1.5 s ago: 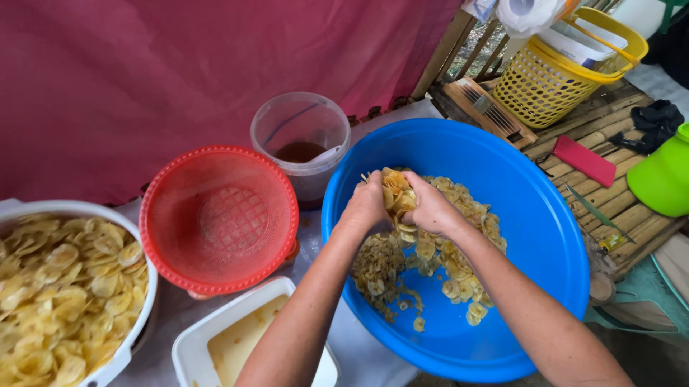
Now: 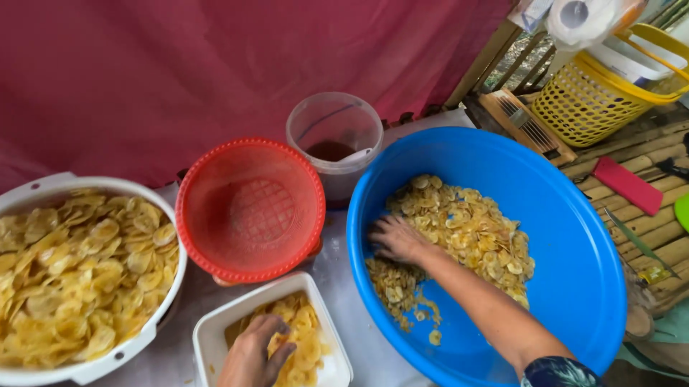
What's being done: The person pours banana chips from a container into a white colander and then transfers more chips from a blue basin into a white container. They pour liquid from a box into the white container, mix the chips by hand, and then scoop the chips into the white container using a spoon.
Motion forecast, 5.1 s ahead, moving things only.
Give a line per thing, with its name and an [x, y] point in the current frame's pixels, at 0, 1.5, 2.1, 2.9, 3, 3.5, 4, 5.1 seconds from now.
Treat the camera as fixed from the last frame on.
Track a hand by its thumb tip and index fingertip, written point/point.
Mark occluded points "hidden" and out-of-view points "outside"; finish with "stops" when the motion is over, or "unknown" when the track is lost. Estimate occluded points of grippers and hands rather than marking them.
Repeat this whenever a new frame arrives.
pile of whole banana chips: [468, 234] [477, 297] [478, 293] stops
small pile of banana chip crumbs: [395, 285] [395, 285] [395, 285] [389, 270] [391, 265] [393, 226] [392, 228] [388, 218]
left hand: [289, 347]/[283, 328] [387, 338]/[380, 303] [384, 346]/[379, 306] [384, 350]/[379, 308] [386, 349]/[381, 308] [386, 355]/[381, 313] [387, 355]/[380, 314] [379, 349]/[376, 310]
right hand: [380, 251]/[373, 235] [472, 272]/[470, 251] [444, 289]/[452, 282] [419, 315]/[395, 304] [398, 312]/[378, 300] [408, 200]/[411, 196] [410, 289]/[406, 262] [384, 245]/[372, 235]

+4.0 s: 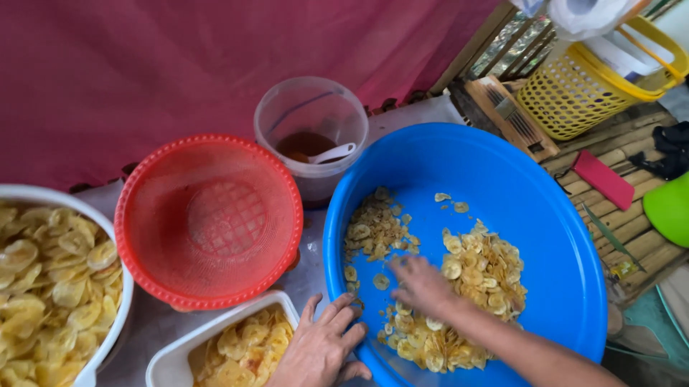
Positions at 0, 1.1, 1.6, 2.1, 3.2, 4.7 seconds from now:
white square plastic container: [228, 348] [228, 348] [228, 348] [228, 348] outside outside
handful of banana chips: [242, 348] [242, 348] [242, 348] [242, 348] [242, 348] [260, 382]
left hand: [367, 378]/[362, 332] [358, 369]/[357, 326] [249, 353]/[233, 345] [221, 376]/[203, 376] outside outside
right hand: [393, 294]/[390, 264] [368, 244]/[355, 232] [382, 190]/[391, 181] [352, 286]/[346, 260] [289, 383]/[299, 354] outside

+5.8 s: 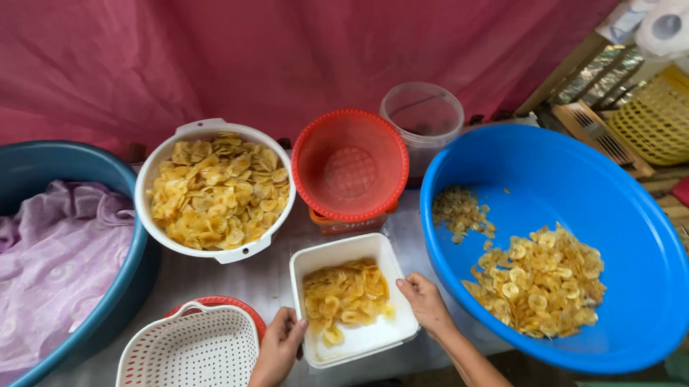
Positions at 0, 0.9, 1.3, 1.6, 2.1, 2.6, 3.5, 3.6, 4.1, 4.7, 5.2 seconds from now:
white square plastic container: [353, 299] [349, 299] [360, 317] [358, 309] [357, 313] [372, 310] [363, 307] [370, 318] [373, 321] [356, 299] [352, 301]
handful of banana chips: [346, 296] [346, 281] [352, 300] [348, 304] [346, 298] [357, 294] [350, 294] [358, 318] [349, 323] [349, 285] [346, 291]
left hand: [306, 322]/[302, 325] [301, 334]/[296, 332] [311, 351]/[304, 346] [306, 338]/[301, 336] [304, 356]/[297, 352] [312, 355]/[305, 350] [307, 348]/[300, 344] [308, 348]/[302, 342] [304, 364]/[304, 366] [308, 334]/[304, 333] [303, 332]/[298, 330]
right hand: [399, 282]/[402, 290] [402, 289]/[406, 297] [421, 305]/[423, 306] [411, 293]/[414, 300] [416, 295]/[420, 306] [437, 300]/[432, 303] [421, 295]/[421, 304] [433, 314]/[431, 307] [433, 317]/[430, 313] [409, 285]/[413, 297] [404, 277]/[403, 289]

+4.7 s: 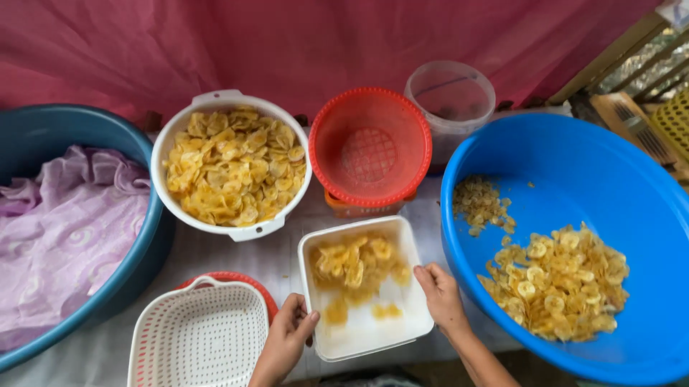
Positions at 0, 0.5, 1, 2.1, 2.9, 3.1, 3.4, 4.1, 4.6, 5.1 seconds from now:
handful of banana chips: [356, 271] [353, 277] [351, 277] [352, 286] [357, 271] [354, 287] [352, 269] [354, 284] stops
right hand: [420, 278]/[423, 289] [416, 270]/[414, 282] [412, 267]/[413, 280] [416, 266]/[415, 279] [423, 279]/[425, 290] [417, 268]/[419, 283] [418, 273]/[417, 285] [419, 269]/[420, 282] [413, 261]/[417, 277] [417, 273]/[417, 284]

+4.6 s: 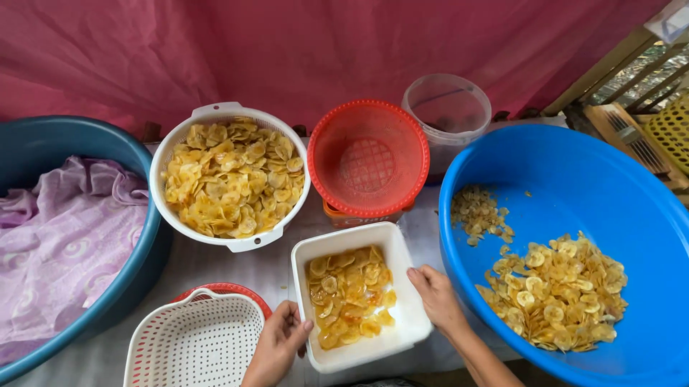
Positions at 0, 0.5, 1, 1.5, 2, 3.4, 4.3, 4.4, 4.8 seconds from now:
white square plastic container: [362, 297] [362, 302] [361, 305] [364, 307] [366, 306] [353, 297] [349, 305] [349, 298] [357, 298]
left hand: [310, 327]/[304, 326] [310, 333]/[305, 332] [305, 337]/[300, 334] [310, 347]/[307, 340] [313, 349]/[307, 342] [305, 334]/[301, 331] [299, 331]/[295, 329] [296, 332]/[291, 329] [305, 330]/[301, 328]
right hand: [412, 274]/[417, 290] [416, 286]/[416, 297] [418, 289]/[424, 304] [421, 289]/[425, 301] [425, 286]/[430, 300] [403, 278]/[408, 292] [401, 280]/[407, 296] [400, 277]/[406, 294] [408, 278]/[412, 294]

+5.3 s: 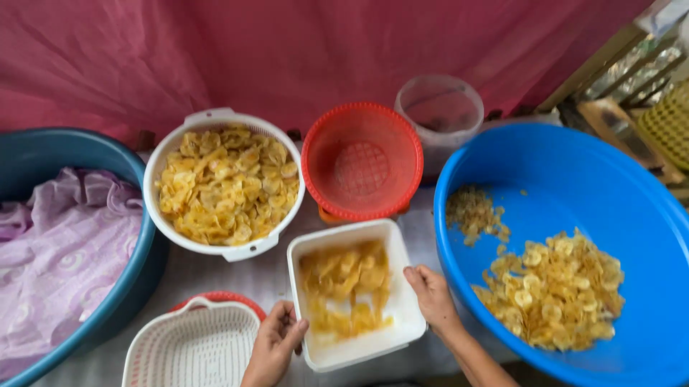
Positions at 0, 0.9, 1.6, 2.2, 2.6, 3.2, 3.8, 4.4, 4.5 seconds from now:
white square plastic container: [356, 295] [366, 312] [355, 299] [360, 294] [355, 294] [352, 294] [356, 304] [361, 307] [365, 316]
handful of banana chips: [346, 289] [349, 315] [343, 300] [349, 300] [343, 291] [342, 298] [346, 298] [345, 298] [347, 318]
left hand: [304, 330]/[302, 325] [299, 342]/[293, 332] [302, 330]/[299, 325] [311, 327]/[309, 323] [309, 329]/[304, 325] [301, 328]/[298, 325] [305, 346]/[300, 338] [301, 363]/[293, 354] [302, 357]/[293, 349]
right hand: [408, 277]/[413, 294] [427, 298]/[428, 307] [406, 276]/[408, 290] [409, 271]/[411, 286] [408, 270]/[408, 283] [401, 269]/[402, 283] [412, 280]/[418, 295] [420, 291]/[427, 304] [415, 291]/[425, 303]

